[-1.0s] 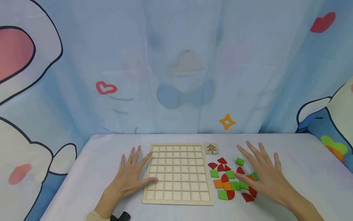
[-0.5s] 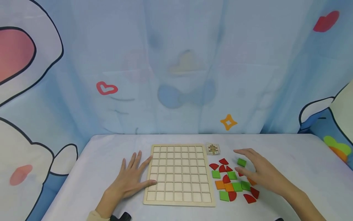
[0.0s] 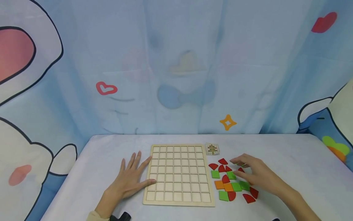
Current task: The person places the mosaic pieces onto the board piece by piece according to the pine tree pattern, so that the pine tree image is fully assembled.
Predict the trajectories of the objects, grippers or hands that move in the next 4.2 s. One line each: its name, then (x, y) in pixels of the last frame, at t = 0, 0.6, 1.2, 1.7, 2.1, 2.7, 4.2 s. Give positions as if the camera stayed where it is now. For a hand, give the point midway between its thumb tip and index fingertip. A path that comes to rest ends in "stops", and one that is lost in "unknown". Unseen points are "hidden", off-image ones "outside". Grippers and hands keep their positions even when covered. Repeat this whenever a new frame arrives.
red triangle tile: (228, 169) (227, 169) (227, 168) (228, 168) (228, 168) (203, 158) (177, 150)
right hand: (238, 167) (232, 169) (232, 168) (233, 166) (234, 168) (211, 156) (186, 146)

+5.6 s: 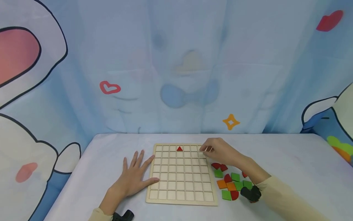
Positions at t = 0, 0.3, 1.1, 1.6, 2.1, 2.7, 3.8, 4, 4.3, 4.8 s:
red quarter-circle tile: (216, 166) (216, 166) (215, 165) (215, 164) (215, 163) (188, 154) (172, 154) stops
right hand: (211, 151) (221, 161) (221, 166) (222, 165) (221, 163) (197, 153) (182, 151) stops

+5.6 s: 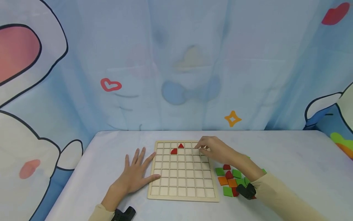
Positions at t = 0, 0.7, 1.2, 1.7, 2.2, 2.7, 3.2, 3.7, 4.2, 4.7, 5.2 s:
green square tile: (220, 171) (220, 171) (220, 171) (220, 171) (220, 171) (219, 171) (220, 170) (220, 170) (211, 160) (185, 151) (181, 151)
right hand: (206, 149) (188, 153) (189, 153) (220, 163) (228, 172) (223, 172) (224, 170) (225, 171) (217, 160) (192, 150) (189, 148)

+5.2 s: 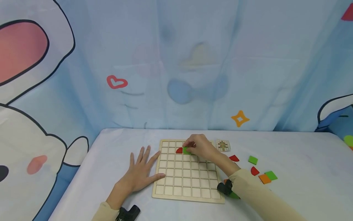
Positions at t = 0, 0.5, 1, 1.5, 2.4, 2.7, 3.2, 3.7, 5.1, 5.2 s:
red quarter-circle tile: (234, 158) (234, 158) (234, 158) (234, 158) (234, 158) (234, 158) (233, 157) (235, 157) (206, 150) (203, 149)
right hand: (194, 148) (194, 148) (195, 148) (195, 148) (236, 160) (242, 158) (240, 158) (241, 158) (213, 151) (211, 151)

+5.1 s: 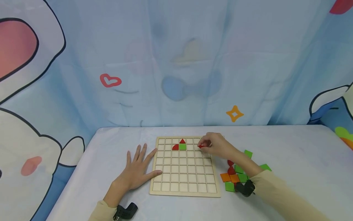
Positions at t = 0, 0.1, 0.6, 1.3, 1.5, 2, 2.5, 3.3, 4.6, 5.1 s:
red quarter-circle tile: (201, 146) (198, 146) (190, 146) stops
red quarter-circle tile: (230, 163) (230, 163) (230, 163) (230, 163) (230, 163) (230, 163) (230, 163) (229, 160) (224, 156) (184, 153)
right hand: (209, 147) (206, 147) (198, 143) (196, 144) (196, 144) (200, 145) (226, 160) (235, 160) (229, 157) (194, 152)

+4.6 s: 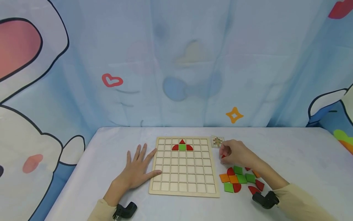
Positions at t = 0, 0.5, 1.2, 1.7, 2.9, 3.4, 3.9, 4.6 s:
red quarter-circle tile: (223, 157) (184, 153) (168, 154) stops
right hand: (228, 158) (194, 152) (177, 151) (177, 151) (194, 166) (236, 170) (241, 170) (243, 169)

